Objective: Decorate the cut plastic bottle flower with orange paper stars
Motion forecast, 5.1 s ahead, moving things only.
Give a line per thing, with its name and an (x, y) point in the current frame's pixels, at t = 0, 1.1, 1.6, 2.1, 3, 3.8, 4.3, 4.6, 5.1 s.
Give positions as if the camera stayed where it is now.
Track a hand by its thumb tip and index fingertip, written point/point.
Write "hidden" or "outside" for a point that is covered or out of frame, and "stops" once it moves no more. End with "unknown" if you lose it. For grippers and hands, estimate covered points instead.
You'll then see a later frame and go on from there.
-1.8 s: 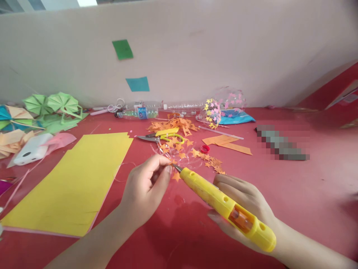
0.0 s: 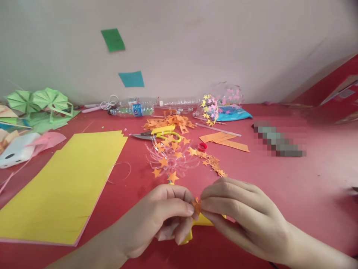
orange paper star: (197, 205) (186, 178) (185, 177) (184, 177) (182, 174) (184, 176) stops
left hand: (196, 207)/(193, 217) (176, 176)/(182, 174) (176, 177)/(183, 177) (175, 176)/(184, 176) (175, 175)/(182, 172) (171, 173)/(174, 177) (156, 160)/(159, 169) (161, 163)/(162, 179) (163, 164)/(173, 161)
right hand: (209, 210)/(201, 212) (194, 179)/(193, 184) (193, 179)/(194, 181) (193, 179)/(194, 182) (193, 174)/(193, 175) (220, 158)/(218, 160) (209, 165)/(210, 170) (209, 162)/(210, 167) (219, 159)/(214, 163)

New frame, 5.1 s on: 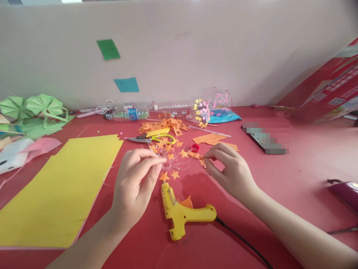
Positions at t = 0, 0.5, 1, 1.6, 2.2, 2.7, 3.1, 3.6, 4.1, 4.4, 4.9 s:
yellow hot glue gun: (183, 214) (183, 214) (182, 213) (199, 218) (219, 201) (219, 200) (218, 200) (219, 208) (183, 220) (186, 220) (186, 220)
orange paper star: (202, 159) (189, 192) (160, 180) (148, 164) (162, 168) (162, 168) (161, 167) (154, 167) (173, 185) (186, 208) (184, 168)
left hand: (157, 165)/(165, 162) (181, 199)/(184, 200) (155, 180)/(157, 192) (145, 164)/(146, 172) (157, 170)/(160, 177) (158, 169)/(160, 178) (157, 170)/(160, 178) (149, 167)/(152, 177) (169, 182)/(170, 191) (181, 202)/(180, 214) (169, 181)/(174, 173)
right hand: (209, 158)/(205, 162) (196, 189)/(195, 200) (191, 214)/(185, 210) (197, 218)/(192, 209) (201, 211)/(212, 212) (200, 209)/(213, 211) (200, 209)/(214, 212) (200, 216)/(201, 211) (191, 212)/(183, 207) (192, 202)/(183, 202) (192, 165)/(192, 172)

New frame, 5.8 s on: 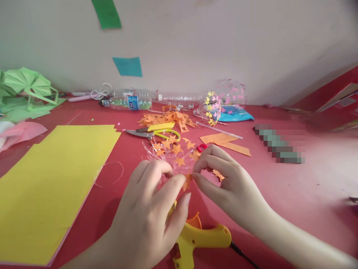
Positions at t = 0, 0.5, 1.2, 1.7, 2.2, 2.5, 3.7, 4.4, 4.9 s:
left hand: (179, 192)/(184, 182) (181, 191)/(188, 174) (175, 188)/(184, 174) (182, 185)/(183, 177) (182, 186)/(183, 180) (181, 180)/(183, 173) (181, 177)/(183, 176) (176, 178)/(180, 178) (175, 177)/(180, 179)
right hand: (198, 171)/(198, 180) (199, 171)/(196, 179) (201, 180)/(192, 176) (198, 171)/(196, 175) (199, 171)/(196, 176) (199, 175)/(194, 177) (198, 182)/(192, 183) (202, 186)/(191, 185) (204, 186)/(191, 185)

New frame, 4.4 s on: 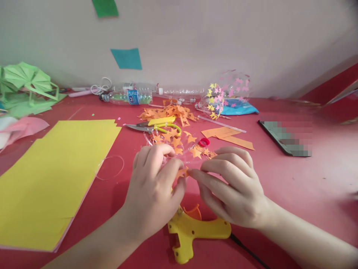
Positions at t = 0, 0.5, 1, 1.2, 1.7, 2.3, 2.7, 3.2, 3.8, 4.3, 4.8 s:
orange paper star: (186, 177) (186, 177) (186, 177) (186, 177) (186, 177) (186, 177) (186, 177) (186, 177) (173, 176) (168, 172) (178, 172)
orange paper star: (185, 172) (185, 171) (186, 170) (186, 170) (186, 170) (186, 171) (186, 171) (186, 171) (184, 174) (177, 169) (185, 165)
left hand: (176, 170)/(180, 171) (175, 169)/(181, 172) (175, 170)/(182, 171) (175, 170)/(183, 170) (176, 169)/(180, 170) (172, 178)/(175, 169) (126, 131)/(127, 130) (140, 132)/(146, 130) (147, 134)/(153, 131) (149, 163)/(153, 149) (162, 165)/(163, 154)
right hand: (203, 178)/(192, 177) (205, 179)/(191, 177) (204, 179)/(191, 177) (205, 179)/(190, 176) (206, 179)/(191, 176) (216, 175)/(204, 174) (225, 166)/(216, 165) (213, 173)/(216, 179) (209, 212)/(207, 213) (208, 163)/(203, 148) (192, 165)/(190, 144)

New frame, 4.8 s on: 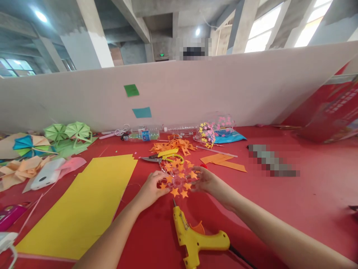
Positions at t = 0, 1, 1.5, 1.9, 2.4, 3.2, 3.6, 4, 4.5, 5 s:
clear cut plastic bottle flower: (178, 177) (184, 160) (186, 164) (176, 166) (173, 165) (177, 165) (177, 165) (176, 166) stops
left hand: (172, 189)/(171, 179) (185, 175)/(178, 171) (192, 178)/(189, 168) (183, 181)/(180, 171) (179, 177)/(176, 170) (182, 180)/(180, 175) (182, 179)/(180, 175) (181, 180)/(178, 172) (182, 180)/(180, 174) (181, 180)/(176, 166)
right hand: (194, 187)/(191, 171) (193, 183)/(193, 167) (195, 177)/(195, 167) (209, 166)/(213, 164) (208, 177)/(204, 167) (207, 178)/(204, 177) (210, 180)/(202, 181) (211, 186)/(203, 187) (213, 182)/(204, 175) (215, 192)/(205, 184)

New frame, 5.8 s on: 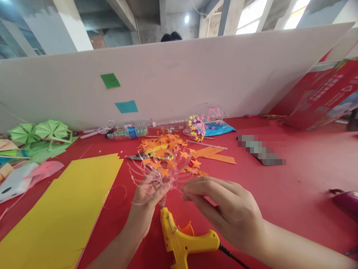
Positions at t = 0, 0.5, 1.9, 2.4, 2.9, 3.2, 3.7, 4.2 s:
left hand: (170, 182)/(166, 172) (168, 181)/(164, 175) (165, 179)/(159, 173) (167, 180)/(158, 170) (166, 180)/(149, 168) (164, 180)/(149, 167) (167, 182)/(160, 172) (167, 180)/(161, 172)
right hand: (194, 192)/(186, 199) (197, 189)/(188, 182) (188, 202)/(176, 194) (186, 200)/(176, 197) (189, 205)/(181, 213) (191, 203)/(179, 196) (195, 177)/(184, 166) (192, 201)/(186, 209)

